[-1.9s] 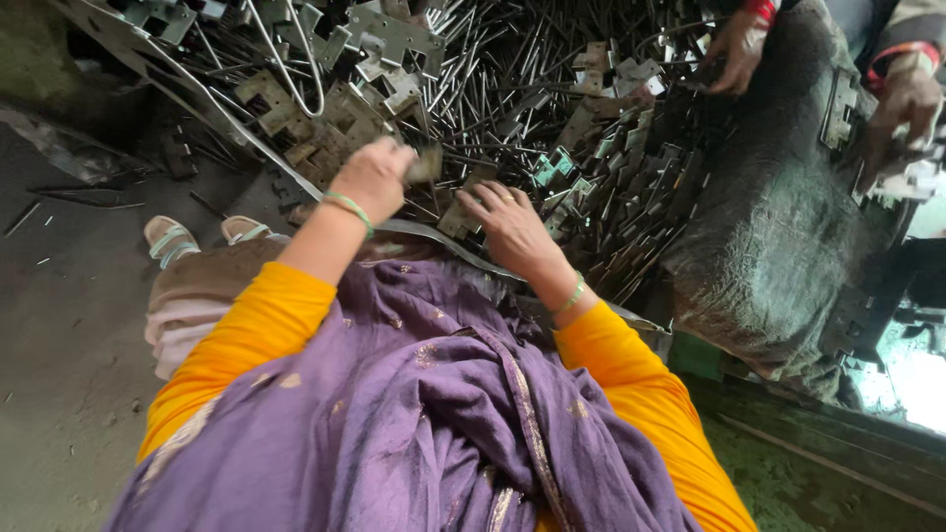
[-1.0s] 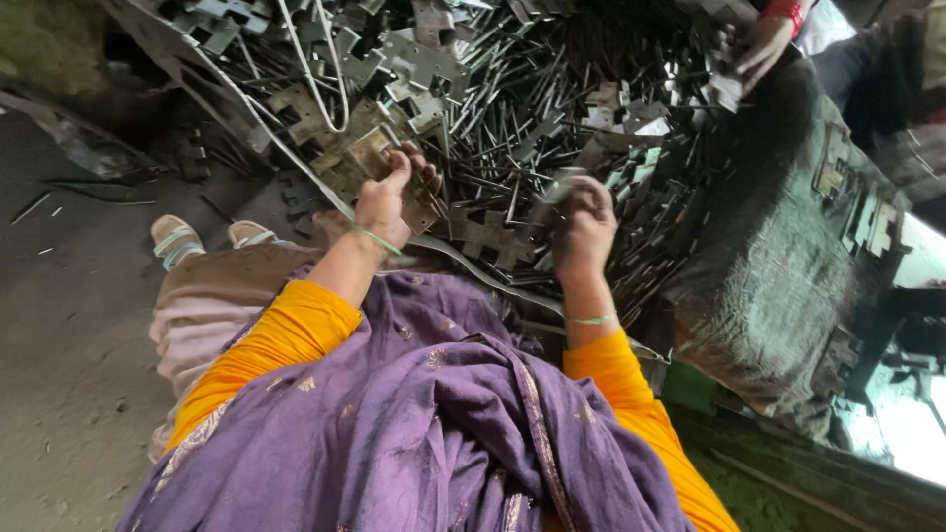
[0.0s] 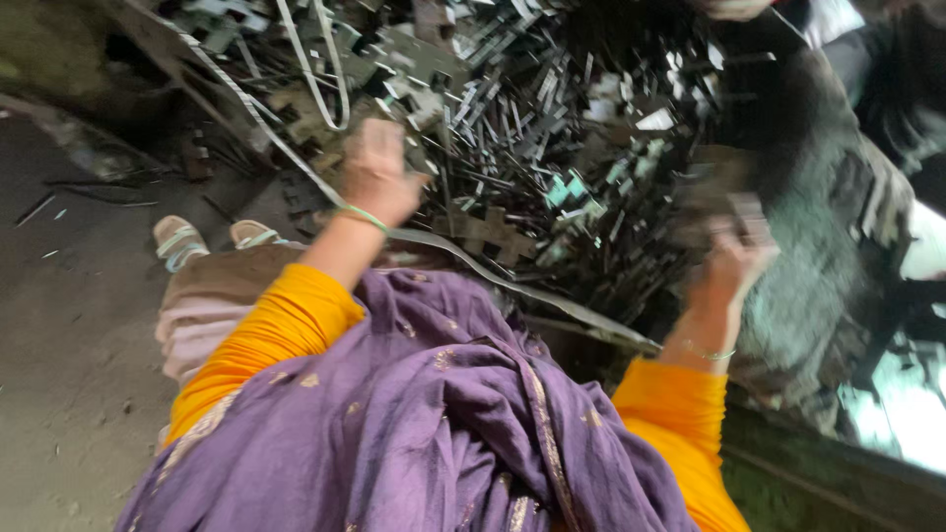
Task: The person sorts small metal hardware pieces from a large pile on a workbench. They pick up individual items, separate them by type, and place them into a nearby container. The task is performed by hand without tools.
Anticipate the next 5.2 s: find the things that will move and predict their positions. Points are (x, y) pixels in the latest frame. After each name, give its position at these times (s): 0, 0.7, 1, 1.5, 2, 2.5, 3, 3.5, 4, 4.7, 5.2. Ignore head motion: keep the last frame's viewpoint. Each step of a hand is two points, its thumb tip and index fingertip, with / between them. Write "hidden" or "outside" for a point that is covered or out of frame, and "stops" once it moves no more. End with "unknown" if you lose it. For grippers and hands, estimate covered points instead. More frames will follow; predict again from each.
notched metal hinge plate: (720, 199) (781, 255) (781, 255) (781, 255) (781, 255) (781, 255) (781, 255) (781, 255) (781, 255) hidden hidden
notched metal hinge plate: (720, 199) (781, 255) (781, 255) (781, 255) (781, 255) (781, 255) (781, 255) (781, 255) (781, 255) hidden hidden
notched metal hinge plate: hidden (393, 132) (363, 79) (484, 157) (407, 149) (450, 226) (555, 223) (812, 323) (795, 290) stops
notched metal hinge plate: hidden (566, 191) (589, 172) (637, 185) (592, 230) (461, 237) (555, 223) (812, 323) (795, 290) stops
notched metal hinge plate: hidden hidden hidden hidden hidden hidden hidden (433, 151) (433, 209) (442, 181) (454, 203)
notched metal hinge plate: hidden hidden hidden hidden hidden hidden hidden hidden hidden (556, 235) (598, 230)
left hand: (426, 181)/(398, 133) (375, 144)/(375, 128) (379, 110)/(375, 88) (469, 155)/(481, 146) (437, 142)/(445, 139) (446, 189)/(471, 198) (400, 173)/(405, 164) (342, 121)/(356, 127) (393, 220)/(403, 204) (438, 185)/(438, 175) (454, 200)/(451, 197)
right hand: (717, 217)/(723, 199) (549, 203)/(579, 157) (549, 202)/(573, 171) (630, 192)/(638, 177) (612, 222)/(614, 205) (478, 277)/(458, 241) (576, 251)/(575, 220) (799, 308)/(828, 282) (659, 270)/(656, 248) (557, 237)/(552, 214) (657, 207)/(657, 207)

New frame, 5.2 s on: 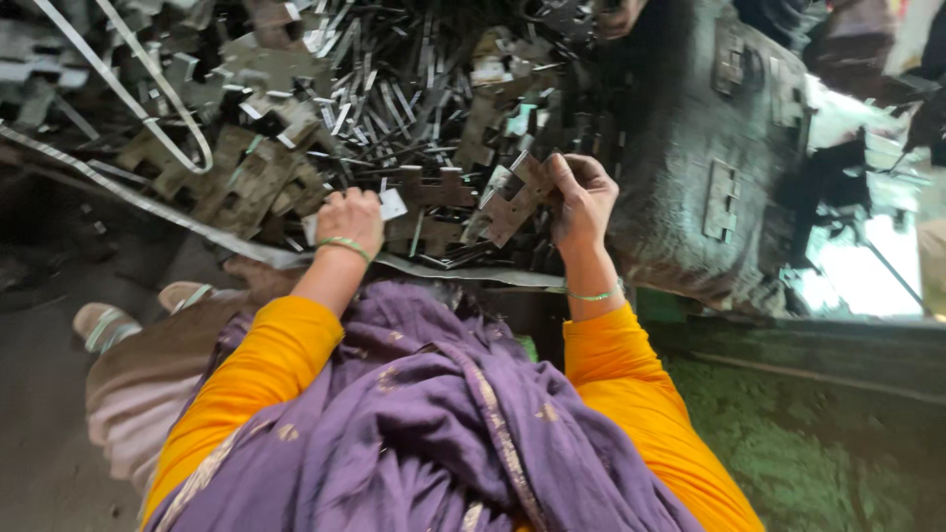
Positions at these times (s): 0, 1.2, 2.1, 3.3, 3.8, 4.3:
notched metal hinge plate: (362, 213) (400, 199) (720, 215) stops
notched metal hinge plate: (517, 197) (406, 205) (720, 215) stops
notched metal hinge plate: hidden hidden (279, 165) (334, 224) (328, 224) (360, 236)
notched metal hinge plate: hidden hidden hidden (480, 192) (488, 221) (370, 234)
left hand: (365, 209)/(363, 206) (411, 218)/(407, 190) (290, 204)/(255, 161) (347, 224)/(350, 224) (346, 199)/(353, 177) (350, 210)/(396, 200)
right hand: (558, 160)/(559, 161) (433, 238)/(423, 192) (660, 215)/(663, 183) (493, 187)/(499, 158) (492, 212)/(475, 183) (406, 254)/(374, 217)

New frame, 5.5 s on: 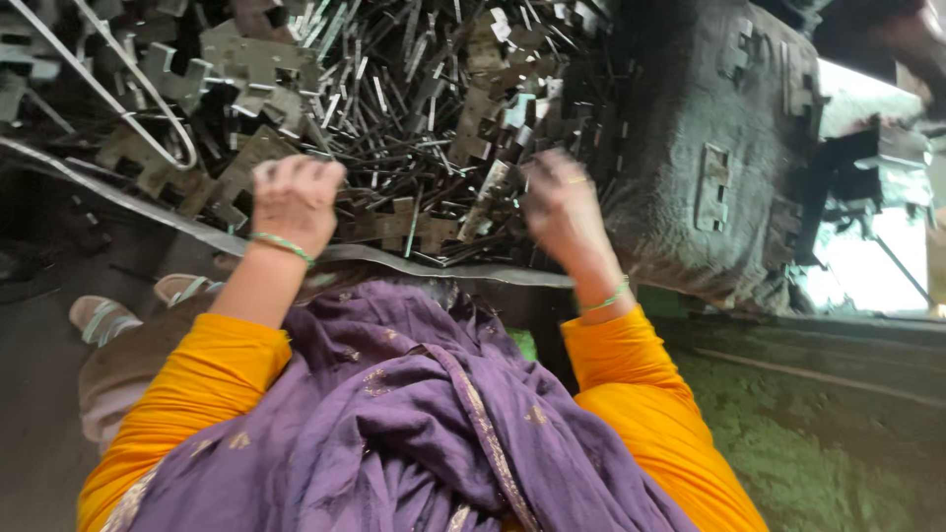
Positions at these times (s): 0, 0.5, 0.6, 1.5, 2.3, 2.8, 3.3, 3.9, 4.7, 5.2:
notched metal hinge plate: (273, 160) (313, 200) (310, 213) (344, 178) (344, 240) (570, 166) (695, 192) (695, 192) (695, 192) hidden
notched metal hinge plate: (488, 202) (488, 215) (485, 223) (518, 187) (361, 241) (571, 166) (695, 192) (695, 192) (695, 192) hidden
notched metal hinge plate: hidden hidden hidden hidden hidden hidden (255, 181) (202, 168) (230, 168) (204, 190)
notched metal hinge plate: hidden hidden hidden hidden hidden hidden (383, 222) (377, 223) (377, 226) (430, 146)
left hand: (328, 185)/(338, 178) (321, 184)/(328, 192) (280, 187)/(307, 204) (349, 185)/(344, 178) (333, 204)/(376, 191) (350, 192)/(314, 151) (277, 163)/(258, 147) (310, 146)/(301, 113) (318, 151)/(291, 143) (261, 138)/(284, 135)
right hand: (537, 201)/(533, 173) (498, 209)/(492, 177) (494, 218)/(494, 197) (534, 214)/(528, 183) (410, 235)/(367, 229) (584, 192)/(585, 161) (628, 167)/(626, 133) (404, 233)/(379, 209) (399, 226)/(379, 208) (465, 149)/(463, 128)

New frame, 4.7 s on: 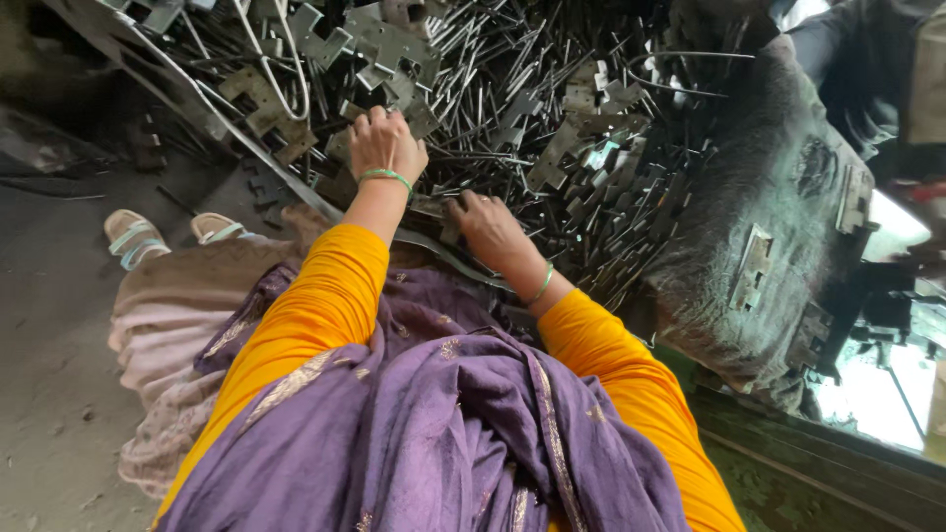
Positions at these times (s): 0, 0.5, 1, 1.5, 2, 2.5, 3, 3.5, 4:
notched metal hinge plate: (377, 130) (372, 141) (477, 204) (744, 245) (747, 262) stops
notched metal hinge plate: (455, 219) (540, 162) (486, 209) (744, 245) (747, 262) stops
notched metal hinge plate: hidden hidden (379, 155) (379, 155) (382, 148) (311, 104) (423, 153) (446, 201) (496, 205)
notched metal hinge plate: hidden (475, 232) (475, 232) (475, 232) (475, 230) (472, 237) (547, 237) (542, 220) (496, 205)
left hand: (413, 140)/(392, 126) (377, 114)/(396, 117) (504, 218)/(488, 189) (343, 181)/(338, 167) (372, 158)/(364, 155) (257, 59)/(276, 54) (436, 154)/(438, 150) (441, 179)/(458, 160) (463, 218)/(442, 163)
right hand: (467, 225)/(453, 205) (552, 174)/(557, 156) (509, 239)/(506, 202) (727, 278)/(763, 255) (494, 248)/(481, 217) (487, 244)/(476, 228) (568, 253)/(559, 230) (535, 230)/(553, 184) (516, 240)/(513, 198)

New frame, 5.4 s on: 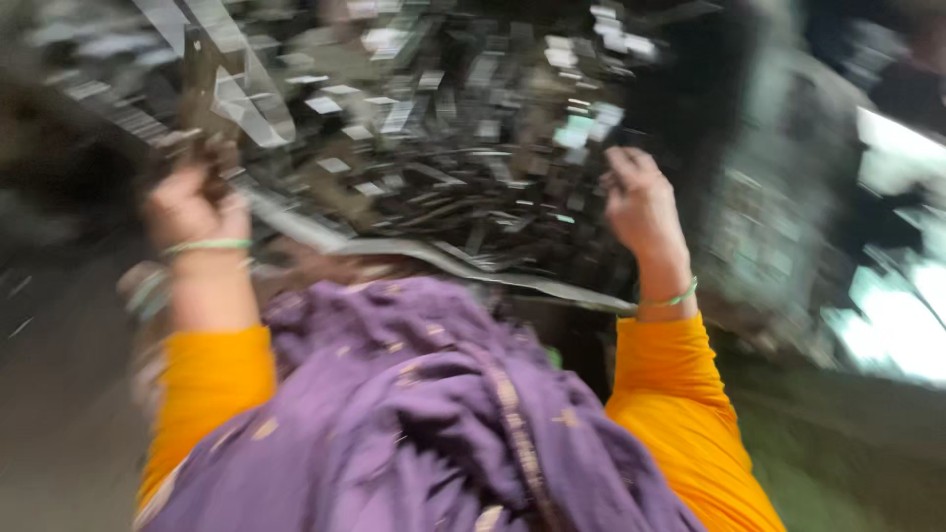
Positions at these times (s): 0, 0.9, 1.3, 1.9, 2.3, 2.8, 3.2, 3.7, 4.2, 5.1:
notched metal hinge plate: (203, 103) (249, 167) (272, 167) (366, 236) (453, 227) (778, 205) (741, 239) stops
notched metal hinge plate: hidden (413, 206) (515, 212) (386, 232) (451, 229) (778, 205) (741, 239) stops
notched metal hinge plate: hidden hidden hidden (327, 155) (327, 155) (326, 155) (333, 155) (315, 175) (360, 174) (357, 227)
notched metal hinge plate: hidden hidden hidden hidden (521, 140) (521, 140) (521, 140) (509, 138) (496, 146) (417, 194)
left hand: (197, 155)/(181, 144) (276, 167)/(270, 164) (280, 187)/(269, 182) (369, 203)/(385, 190) (355, 190)/(327, 167) (316, 185)/(315, 184) (322, 216)/(327, 182) (292, 153)/(300, 144) (376, 167)/(377, 160) (337, 191)/(365, 174)
right hand: (611, 180)/(610, 154) (427, 203)/(433, 190) (517, 217)/(528, 190) (418, 245)/(411, 186) (486, 243)/(481, 201) (744, 233)/(789, 201) (620, 182)/(629, 156) (486, 127)/(528, 92) (497, 162)/(500, 111) (430, 228)/(423, 167)

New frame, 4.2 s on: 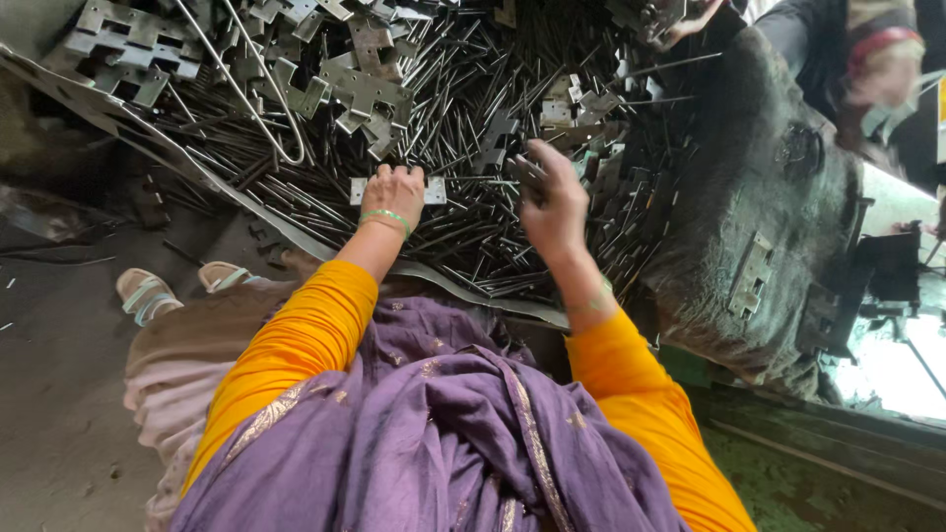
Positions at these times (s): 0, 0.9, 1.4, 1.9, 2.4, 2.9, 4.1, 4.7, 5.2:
notched metal hinge plate: (398, 191) (399, 237) (504, 237) (567, 243) (749, 225) (755, 264) hidden hidden hidden
notched metal hinge plate: (529, 174) (455, 212) (506, 236) (568, 242) (750, 225) (755, 264) hidden hidden hidden
shiny silver hinge plate: hidden hidden (358, 93) (370, 119) (437, 157) stops
notched metal hinge plate: hidden hidden hidden hidden (359, 208) (379, 204) (289, 183) (431, 237) (691, 230)
notched metal hinge plate: hidden hidden hidden hidden hidden hidden (575, 195) (445, 252) (691, 230)
left hand: (410, 186)/(411, 180) (380, 204)/(406, 190) (393, 149)/(344, 100) (364, 149)/(350, 139) (304, 170)/(325, 174) (373, 210)/(382, 194) (297, 153)/(304, 155) (450, 220)/(427, 201) (400, 157)/(388, 134)
right hand: (528, 190)/(537, 143) (462, 244)/(462, 188) (537, 258)/(519, 219) (580, 266)/(570, 231) (727, 249)/(758, 234) (660, 212)/(662, 186) (579, 214)/(586, 195) (454, 267)/(448, 237) (679, 224)/(686, 221)

